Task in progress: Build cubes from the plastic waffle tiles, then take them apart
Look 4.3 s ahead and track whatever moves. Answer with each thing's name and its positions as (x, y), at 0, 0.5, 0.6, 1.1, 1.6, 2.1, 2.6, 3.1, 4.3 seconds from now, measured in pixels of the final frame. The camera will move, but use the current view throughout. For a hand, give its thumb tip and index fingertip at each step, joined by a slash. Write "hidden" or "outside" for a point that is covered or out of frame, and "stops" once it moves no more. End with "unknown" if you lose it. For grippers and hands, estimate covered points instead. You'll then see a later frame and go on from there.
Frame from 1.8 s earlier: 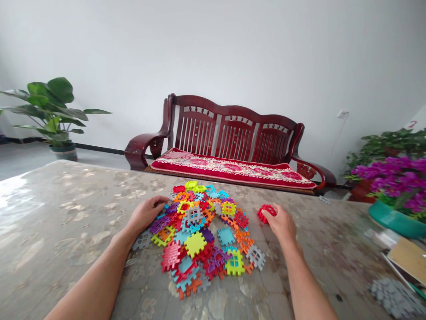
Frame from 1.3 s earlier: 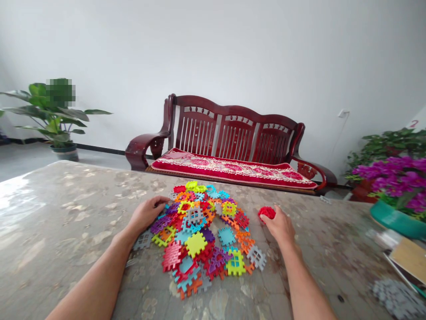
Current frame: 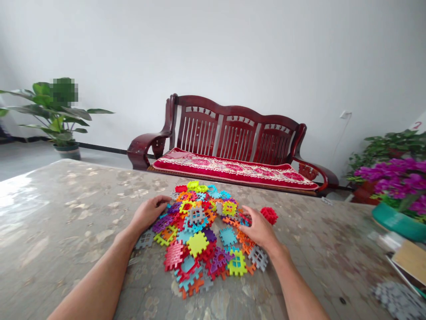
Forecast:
red cut-out waffle tile: (243, 219) (242, 220) (242, 219) (270, 209) (268, 211) stops
right hand: (242, 226)/(241, 207) (243, 230)/(241, 208) (242, 228)/(241, 207) (269, 211)/(276, 203) (265, 216)/(279, 205) (217, 244)/(217, 224) (201, 261)/(210, 220) (206, 252)/(208, 220) (246, 227)/(240, 211)

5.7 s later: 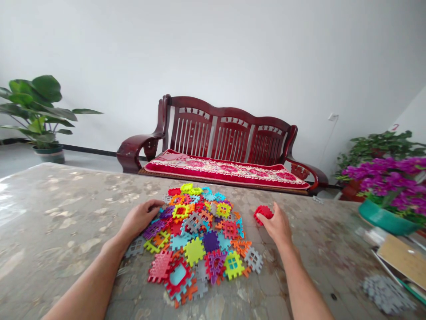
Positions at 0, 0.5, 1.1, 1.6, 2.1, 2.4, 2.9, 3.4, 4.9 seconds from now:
red window waffle tile: (230, 229) (230, 229) (230, 229) (230, 229) (234, 224) (269, 204) (267, 211) stops
right hand: (260, 213)/(274, 202) (262, 218)/(277, 204) (260, 216)/(264, 206) (233, 235)/(230, 218) (240, 221)/(238, 219) (277, 206)/(277, 204) (278, 209)/(279, 208) (259, 210)/(273, 200) (223, 272)/(210, 249)

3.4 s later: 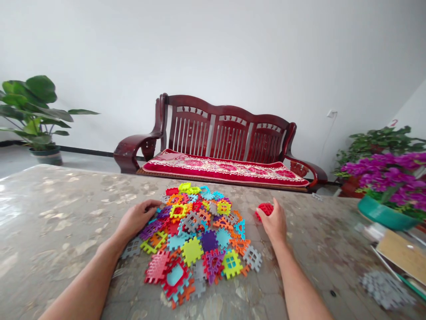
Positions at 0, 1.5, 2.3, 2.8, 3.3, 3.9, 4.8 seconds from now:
purple triangular waffle tile: (213, 263) (215, 259) (239, 216) (237, 215) hidden hidden hidden
red cut-out waffle tile: hidden hidden (228, 233) (228, 233) (227, 234) (239, 220) (269, 207)
right hand: (258, 208)/(272, 198) (221, 272)/(208, 248) (239, 216)/(238, 210) (240, 213)/(240, 206) (231, 228)/(232, 222) (245, 217)/(244, 213) (266, 208)/(275, 202)

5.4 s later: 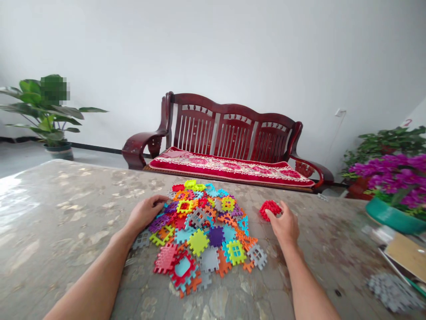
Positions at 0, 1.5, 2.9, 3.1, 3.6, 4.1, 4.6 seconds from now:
red open-frame waffle tile: (182, 268) (216, 222) (265, 201) (272, 204) (269, 206) stops
right hand: (269, 210)/(281, 202) (224, 222)/(221, 217) (263, 206)/(267, 199) (271, 207)/(276, 202) (265, 207)/(269, 199) (193, 250)/(184, 237) (164, 271)/(162, 242)

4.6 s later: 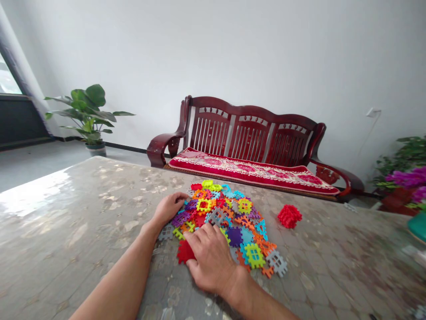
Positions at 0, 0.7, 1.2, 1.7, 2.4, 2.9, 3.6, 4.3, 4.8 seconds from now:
solid red textured waffle tile: (186, 252) (286, 202) (291, 211) (291, 211) hidden hidden hidden hidden hidden
right hand: (187, 264)/(185, 236) (295, 201)/(292, 196) (306, 209)/(303, 205) (299, 221)/(283, 194) (298, 219)/(284, 210) (290, 214)/(302, 191) (281, 216)/(311, 210) (287, 225)/(308, 211) (290, 227)/(293, 201)

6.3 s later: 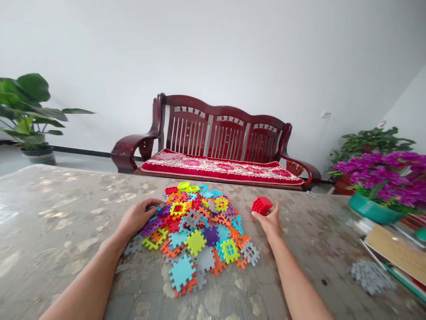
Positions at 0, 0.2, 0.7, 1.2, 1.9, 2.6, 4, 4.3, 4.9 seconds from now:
red window waffle tile: hidden hidden hidden hidden hidden hidden (239, 212) (239, 213) (267, 195)
right hand: (253, 211)/(277, 203) (252, 210)/(277, 203) (254, 206)/(280, 201) (255, 203)/(277, 198) (255, 203)/(278, 195) (263, 201)/(272, 194) (240, 214)/(240, 207) (238, 219)/(238, 208) (266, 199)/(272, 194)

